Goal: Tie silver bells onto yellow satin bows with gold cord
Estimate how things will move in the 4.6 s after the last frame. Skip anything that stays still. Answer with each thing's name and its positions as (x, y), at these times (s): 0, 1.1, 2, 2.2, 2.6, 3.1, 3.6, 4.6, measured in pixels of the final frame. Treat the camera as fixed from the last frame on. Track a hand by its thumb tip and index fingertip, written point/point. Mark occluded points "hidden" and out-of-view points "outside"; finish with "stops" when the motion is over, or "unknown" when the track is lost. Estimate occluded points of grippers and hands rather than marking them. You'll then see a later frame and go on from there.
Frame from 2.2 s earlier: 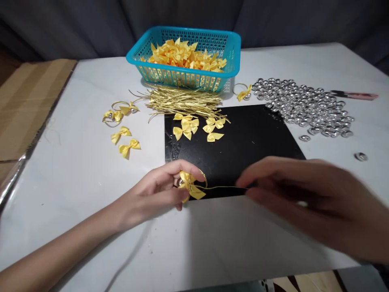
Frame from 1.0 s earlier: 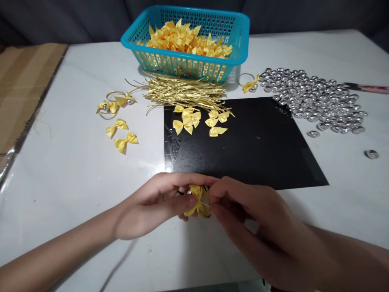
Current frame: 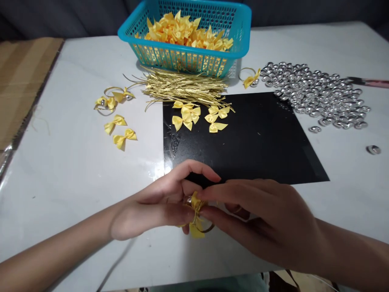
yellow satin bow with silver bell and gold loop: (196, 211) (195, 203) (195, 206) (193, 209) (196, 203) (197, 202) (200, 198) (201, 192)
thin gold thread with needle: hidden (205, 216) (202, 221) (203, 223) (202, 215) (208, 208) (210, 212) hidden
left hand: (200, 214)/(217, 179) (203, 208)/(210, 174) (204, 212)/(209, 180) (205, 212)/(211, 181) (203, 209)/(207, 176) (202, 206)/(212, 190) (203, 200)/(217, 192) (200, 192)/(213, 177)
right hand: (206, 210)/(203, 201) (211, 204)/(204, 206) (213, 213)/(204, 217) (211, 212)/(202, 212) (211, 220)/(212, 217) (222, 216)/(217, 224) (249, 259)/(250, 273) (225, 218)/(218, 218)

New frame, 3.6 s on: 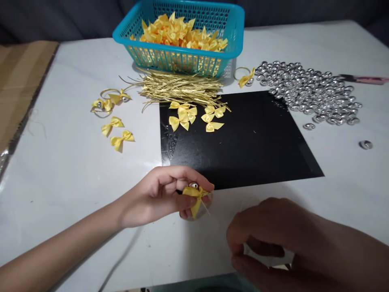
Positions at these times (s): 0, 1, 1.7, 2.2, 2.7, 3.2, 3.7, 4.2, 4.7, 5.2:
yellow satin bow with silver bell and gold loop: (196, 196) (197, 190) (202, 198) (209, 199) (209, 204) (206, 198) (205, 190) (204, 194) (203, 190) (204, 198)
thin gold thread with needle: (207, 209) hidden hidden hidden hidden hidden hidden hidden (214, 194) hidden
left hand: (200, 198)/(213, 190) (196, 191)/(209, 175) (202, 198)/(214, 180) (201, 188)/(208, 192) (200, 197)/(201, 198) (202, 199)/(198, 194) (198, 195)/(199, 196) (196, 196)/(196, 200) (190, 198)/(192, 202) (193, 203)/(193, 205)
right hand: (245, 254)/(246, 268) (221, 215)/(214, 215) (218, 196)/(209, 200) (215, 193)/(217, 195) (211, 194)/(214, 198) (207, 184)/(209, 195) (215, 192)/(212, 195) (215, 198)/(210, 205) (217, 201)/(218, 198) (214, 203)/(205, 200)

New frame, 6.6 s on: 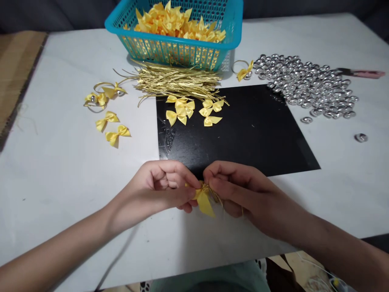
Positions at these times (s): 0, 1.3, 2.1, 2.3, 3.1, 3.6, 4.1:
yellow satin bow with silver bell and gold loop: (204, 195) (205, 191) (203, 181) (202, 180) (200, 181) (197, 192) (202, 191)
thin gold thread with needle: (242, 211) (219, 193) hidden hidden hidden hidden hidden
left hand: (199, 191)/(202, 190) (201, 186)/(202, 187) (201, 182)/(209, 178) (199, 180)/(205, 176) (204, 185)/(206, 182) (197, 180)/(196, 190) (202, 184)/(198, 191)
right hand: (206, 178)/(209, 191) (223, 192)/(226, 195) (214, 179)/(211, 181) (215, 182)/(210, 182) (211, 181)/(209, 189) (209, 184)/(209, 191) (209, 187)/(212, 193)

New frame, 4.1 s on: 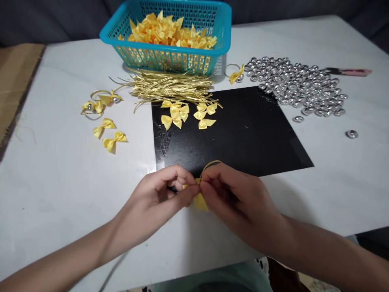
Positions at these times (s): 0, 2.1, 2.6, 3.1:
yellow satin bow with silver bell and gold loop: (198, 193) (183, 169) (168, 169) (181, 175)
left hand: (197, 186)/(193, 194) (174, 166)/(179, 172) (179, 175)/(183, 167) (181, 192)/(196, 170)

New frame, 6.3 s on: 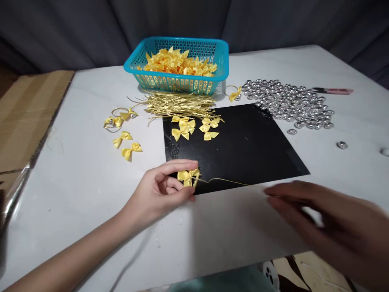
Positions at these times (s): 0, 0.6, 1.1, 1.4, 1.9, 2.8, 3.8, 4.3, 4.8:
yellow satin bow with silver bell and gold loop: (188, 177) (190, 184) (193, 186) (194, 183) (194, 182) (186, 172) (175, 156) (177, 162) (189, 168)
left hand: (196, 187)/(199, 169) (193, 197)/(205, 177) (194, 197)/(207, 179) (197, 198)/(204, 174) (199, 197)/(204, 170) (191, 182)/(193, 163) (174, 152)/(177, 148) (173, 164)/(178, 154) (179, 169)/(191, 155)
right hand: (250, 201)/(250, 201) (199, 188)/(195, 193) (199, 184)/(195, 192) (204, 182)/(198, 191) (197, 186)/(198, 193) (276, 186)/(262, 170) unknown

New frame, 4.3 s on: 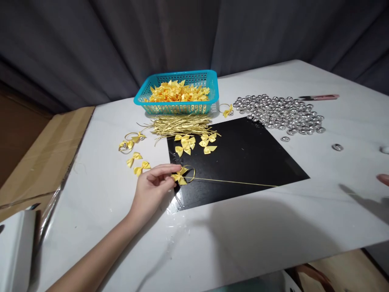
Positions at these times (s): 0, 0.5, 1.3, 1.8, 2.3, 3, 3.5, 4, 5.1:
yellow satin bow with silver bell and gold loop: (181, 176) (191, 181) (228, 152) (237, 131) (228, 136) (232, 142) (239, 139) (228, 144) (224, 137)
thin gold thread with needle: hidden (234, 190) (256, 186) (221, 178) (216, 179) (217, 179) (218, 178) (236, 183) (235, 187)
left hand: (177, 178)/(181, 169) (183, 183)/(192, 170) (220, 133)/(212, 121) (229, 153)/(230, 171) (228, 146)/(231, 158) (223, 141)/(221, 154) (219, 146)/(213, 164) (230, 152)/(233, 150) (232, 152)/(229, 159)

